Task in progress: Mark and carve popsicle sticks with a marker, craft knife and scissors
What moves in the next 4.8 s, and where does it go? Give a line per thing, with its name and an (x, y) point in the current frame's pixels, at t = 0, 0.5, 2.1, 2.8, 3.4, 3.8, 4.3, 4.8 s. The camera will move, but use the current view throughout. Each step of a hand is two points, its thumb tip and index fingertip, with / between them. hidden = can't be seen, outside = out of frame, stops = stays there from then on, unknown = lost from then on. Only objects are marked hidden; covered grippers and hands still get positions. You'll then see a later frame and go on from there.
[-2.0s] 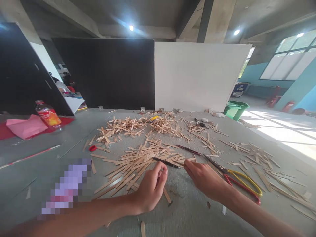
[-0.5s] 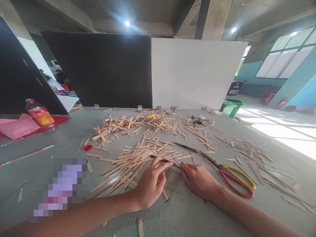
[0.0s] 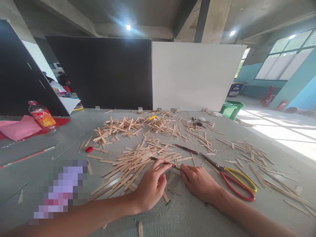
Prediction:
yellow craft knife: (178, 168) (179, 168) (174, 170) (175, 170) (179, 167) (183, 178) (179, 179) (178, 181)
marked popsicle stick: hidden hidden (163, 162) (167, 163) (169, 163) (172, 163) (175, 168) (175, 170)
plain popsicle stick: (165, 196) (165, 196) (165, 196) (165, 196) (164, 197) (153, 206) (154, 209) (154, 209)
left hand: (164, 174)/(175, 167) (164, 174)/(175, 166) (161, 173)/(164, 158) (161, 173)/(164, 157) (167, 170)/(169, 164) (168, 170)/(167, 184) (168, 175)/(163, 187) (171, 178)/(165, 190)
right hand: (182, 170)/(184, 178) (182, 171)/(184, 178) (187, 176)/(174, 167) (181, 174)/(173, 167) (183, 175)/(175, 173) (178, 178)/(175, 187) (175, 180)/(183, 193) (170, 185)/(180, 195)

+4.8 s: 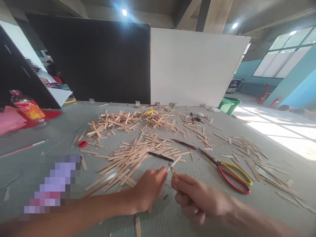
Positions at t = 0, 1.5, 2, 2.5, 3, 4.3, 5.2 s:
yellow craft knife: (176, 176) (177, 168) (176, 162) (176, 163) (185, 176) (179, 169) (182, 168)
marked popsicle stick: (173, 165) (166, 161) (168, 158) (165, 162) (167, 157) stops
left hand: (168, 173)/(163, 184) (167, 170)/(162, 181) (167, 168)/(164, 179) (168, 167)/(166, 170) (163, 165)/(159, 177) stops
right hand: (168, 180)/(178, 189) (182, 180)/(179, 175) (183, 168)/(180, 174) (181, 168)/(183, 181) (183, 167)/(178, 175) (182, 176)/(177, 178) (185, 171)/(192, 185)

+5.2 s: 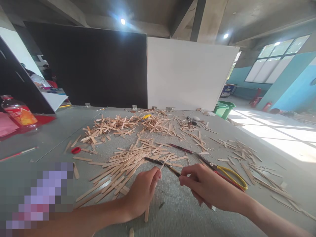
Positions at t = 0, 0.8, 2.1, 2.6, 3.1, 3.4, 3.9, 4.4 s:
yellow craft knife: (178, 174) (170, 166) (171, 170) (173, 166) (174, 167) (171, 169) (182, 196) (184, 195)
marked popsicle stick: (164, 163) (146, 163) (148, 163) (148, 162) (147, 163) (148, 161) (164, 163) (165, 165)
left hand: (161, 171)/(157, 184) (151, 165)/(150, 167) (153, 168)/(152, 167) (153, 167)/(151, 164) (152, 166)/(152, 164) (153, 167)/(151, 164) (163, 171)/(160, 185) (164, 172)/(159, 188)
right hand: (181, 178)/(188, 192) (182, 177)/(168, 162) (186, 175)/(169, 161) (181, 174)/(170, 160) (179, 173)/(174, 173) (177, 173)/(174, 178) (177, 193)/(167, 190) (176, 187)/(168, 182)

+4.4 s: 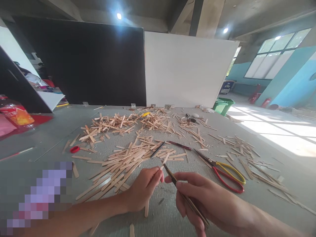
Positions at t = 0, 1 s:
yellow craft knife: (183, 192) (172, 183)
marked popsicle stick: (164, 162) (162, 182)
left hand: (163, 169)/(158, 185) (172, 189)/(163, 179)
right hand: (175, 184)/(168, 179) (180, 183)/(181, 193)

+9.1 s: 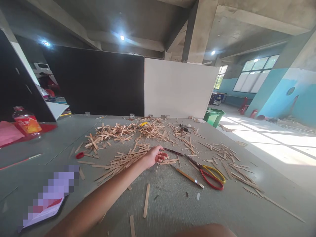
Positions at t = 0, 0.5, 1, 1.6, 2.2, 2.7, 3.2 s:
marked popsicle stick: hidden (152, 171) (153, 175) (153, 179) (154, 174) (152, 176) (150, 178)

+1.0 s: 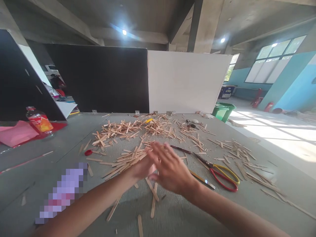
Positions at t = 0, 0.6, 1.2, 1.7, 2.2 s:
left hand: (167, 148)/(168, 150) (171, 153)/(173, 160) (170, 153)/(168, 160) unknown
right hand: (148, 172)/(147, 150) (171, 145)/(171, 147) (167, 154)/(166, 158) (161, 162)/(162, 170) (163, 162)/(163, 170)

